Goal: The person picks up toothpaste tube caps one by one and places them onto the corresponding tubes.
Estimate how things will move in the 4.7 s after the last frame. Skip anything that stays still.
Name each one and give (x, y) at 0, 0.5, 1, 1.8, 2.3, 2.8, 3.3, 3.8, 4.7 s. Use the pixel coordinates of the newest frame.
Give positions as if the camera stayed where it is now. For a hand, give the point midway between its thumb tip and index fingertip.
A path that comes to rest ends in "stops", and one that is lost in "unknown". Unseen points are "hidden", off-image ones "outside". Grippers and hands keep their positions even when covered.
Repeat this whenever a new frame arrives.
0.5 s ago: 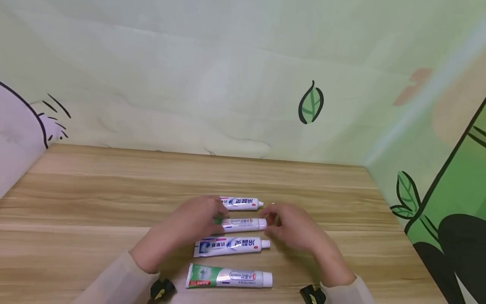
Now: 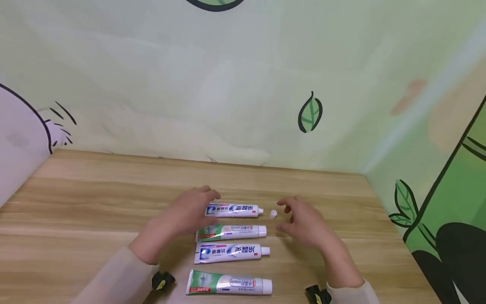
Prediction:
white and blue toothpaste tube: (232, 210) (232, 210) (234, 210) (231, 206) (232, 204) (234, 202) (233, 202) (234, 196) (234, 186)
small white toothpaste cap: (273, 214) (273, 214) (274, 212) (273, 210) (273, 209) (272, 204) (272, 204) (273, 199) (274, 187)
left hand: (221, 206) (224, 207) (225, 208) (225, 207) (226, 203) (226, 198) (226, 198) (225, 193) (225, 186)
right hand: (271, 210) (265, 209) (265, 211) (266, 210) (267, 208) (266, 202) (266, 202) (267, 198) (266, 187)

